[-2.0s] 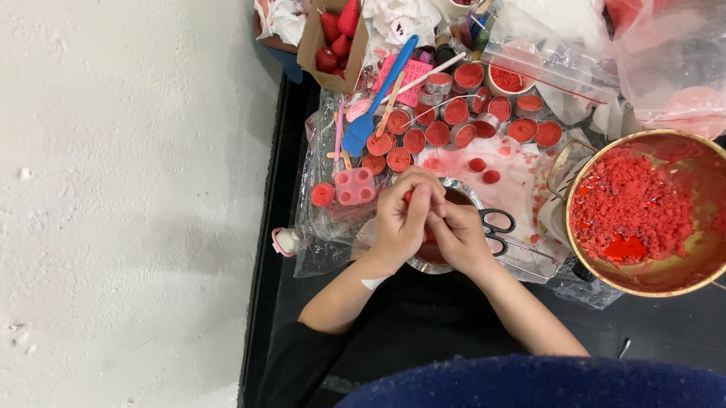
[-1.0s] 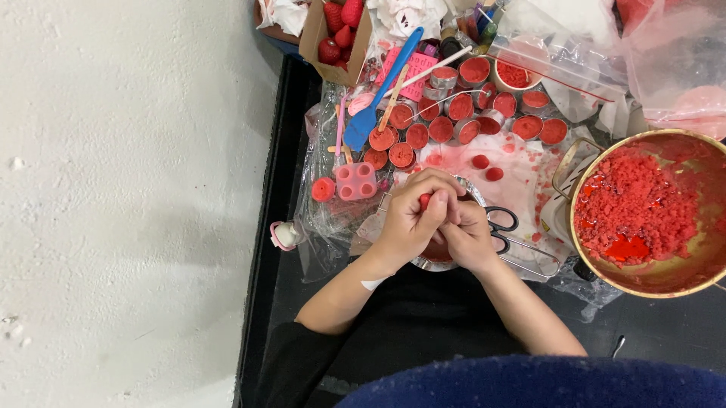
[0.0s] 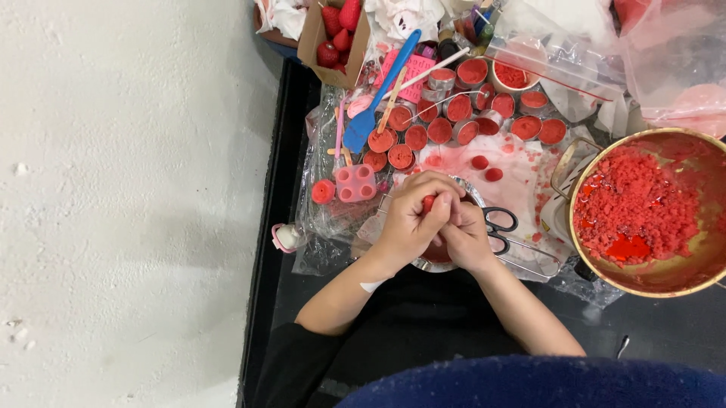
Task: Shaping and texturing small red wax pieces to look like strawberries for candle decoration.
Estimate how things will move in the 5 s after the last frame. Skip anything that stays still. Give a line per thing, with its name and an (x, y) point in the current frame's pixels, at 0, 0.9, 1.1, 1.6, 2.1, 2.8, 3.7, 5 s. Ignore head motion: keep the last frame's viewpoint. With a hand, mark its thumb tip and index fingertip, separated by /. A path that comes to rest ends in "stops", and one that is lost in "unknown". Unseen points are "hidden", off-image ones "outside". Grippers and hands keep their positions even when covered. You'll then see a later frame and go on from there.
red wax strawberry: (429, 203) (424, 209) (420, 208) (343, 167) (361, 162) (363, 159) (402, 157) hidden
thin metal sculpting tool: hidden hidden hidden (443, 159) hidden hidden hidden (420, 156)
white candle wick: (444, 101) (444, 101) (444, 101) (444, 101) (446, 92) (367, 162) (424, 149) hidden
left hand: (451, 198)/(450, 208) (446, 219)/(435, 201) (441, 218)/(432, 203) (339, 167)/(354, 162) (346, 151)/(369, 149) (347, 150)/(370, 149) (406, 171)/(404, 144) (345, 56)/(335, 21)
right hand: (435, 211)/(426, 215) (433, 217)/(420, 214) (428, 218)/(419, 215) (452, 181)/(448, 165) (408, 112)/(405, 107) (381, 164)/(386, 155) (419, 160)/(424, 141) (471, 153)/(471, 140)

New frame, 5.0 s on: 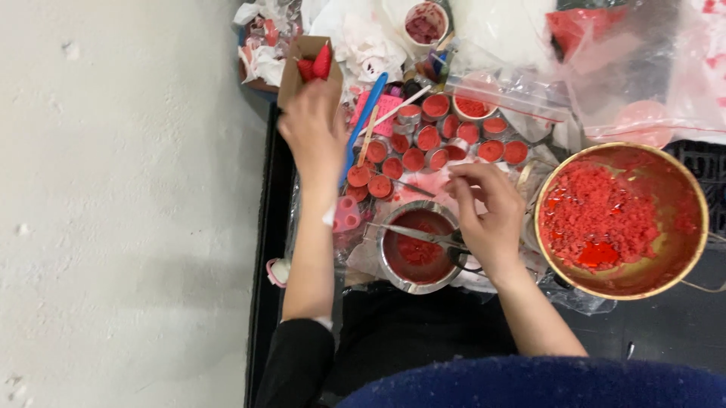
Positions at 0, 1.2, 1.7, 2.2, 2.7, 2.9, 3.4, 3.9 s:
red wax strawberry: hidden (361, 183) (361, 175) (368, 187) (386, 197) (382, 196) (388, 192) (397, 201)
thin metal sculpting tool: (411, 187) (410, 185) (402, 177) (414, 188) (432, 205) stops
left hand: (339, 110)/(329, 84) (365, 194)/(358, 171) (358, 184)/(359, 164) (364, 196)/(368, 176) (377, 201)/(385, 184) (370, 196)/(382, 184) (375, 195)/(386, 178) (400, 211)/(402, 192)
right hand: (454, 181)/(452, 170) (421, 211)/(420, 191) (416, 180)/(416, 176) (431, 177)/(431, 165) (452, 212)/(454, 203) (453, 216)/(454, 206) (452, 214)/(453, 207) (447, 217)/(446, 209)

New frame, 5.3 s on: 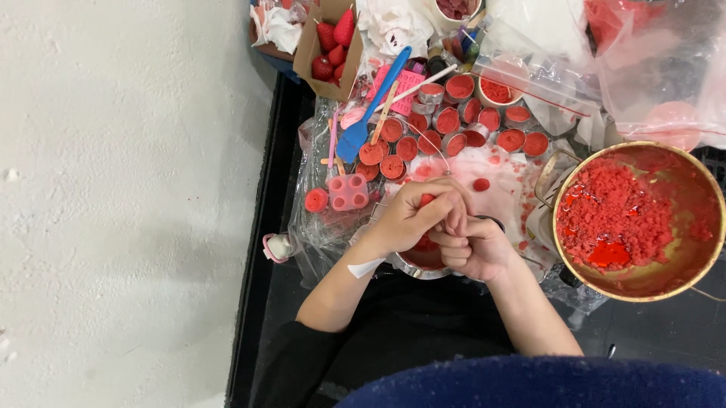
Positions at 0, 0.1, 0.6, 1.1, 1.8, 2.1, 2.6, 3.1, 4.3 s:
red wax strawberry: (427, 201) (420, 198) (399, 180) (402, 180) (421, 192) (422, 198) (426, 202) stops
thin metal sculpting tool: hidden hidden (428, 206) (432, 209) (480, 209) (505, 209) (502, 232) (488, 230) (494, 234)
left hand: (452, 198)/(447, 224) (450, 199)/(445, 224) (339, 125)/(356, 168) (407, 193)/(415, 177) (423, 202)/(428, 182) (423, 207)/(431, 187) (429, 212)/(438, 192) stops
right hand: (457, 222)/(453, 229) (457, 218)/(451, 223) (437, 210)/(431, 212) (447, 213)/(438, 220) (466, 206)/(456, 187) (479, 203)/(493, 196) (467, 212)/(470, 206) (457, 219)/(467, 215) (452, 214)/(465, 213)

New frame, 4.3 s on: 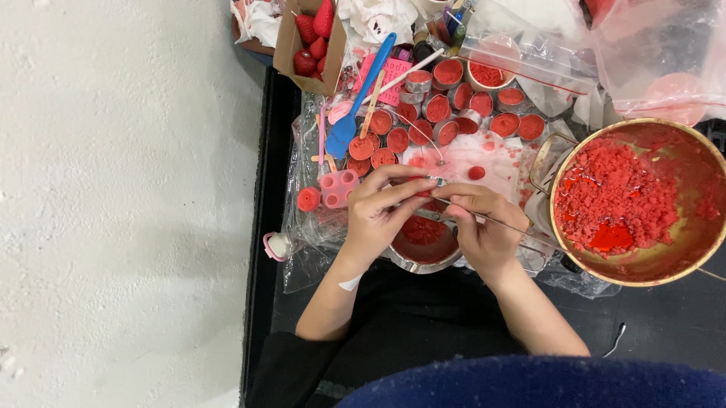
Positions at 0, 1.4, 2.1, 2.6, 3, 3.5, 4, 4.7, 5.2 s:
red wax strawberry: (423, 193) (409, 184) (393, 164) (399, 169) (410, 175) (409, 193) (424, 201) (427, 194) hidden
thin metal sculpting tool: (490, 220) (445, 169) (491, 185) (483, 214) (474, 209) (467, 192) (462, 195) hidden hidden
left hand: (425, 196)/(430, 178) (415, 193)/(413, 174) (375, 157)/(400, 156) (378, 163)/(397, 154) (402, 179)/(407, 162) (423, 180)/(431, 191) (452, 194)/(462, 194) (428, 186)/(442, 187) (451, 203)/(454, 204)
right hand: (447, 200)/(460, 199) (445, 181)/(438, 186) (458, 187)/(457, 177) (450, 196)/(463, 194) (442, 194)/(452, 195) (443, 192)/(441, 185) (451, 191)/(423, 184) unknown

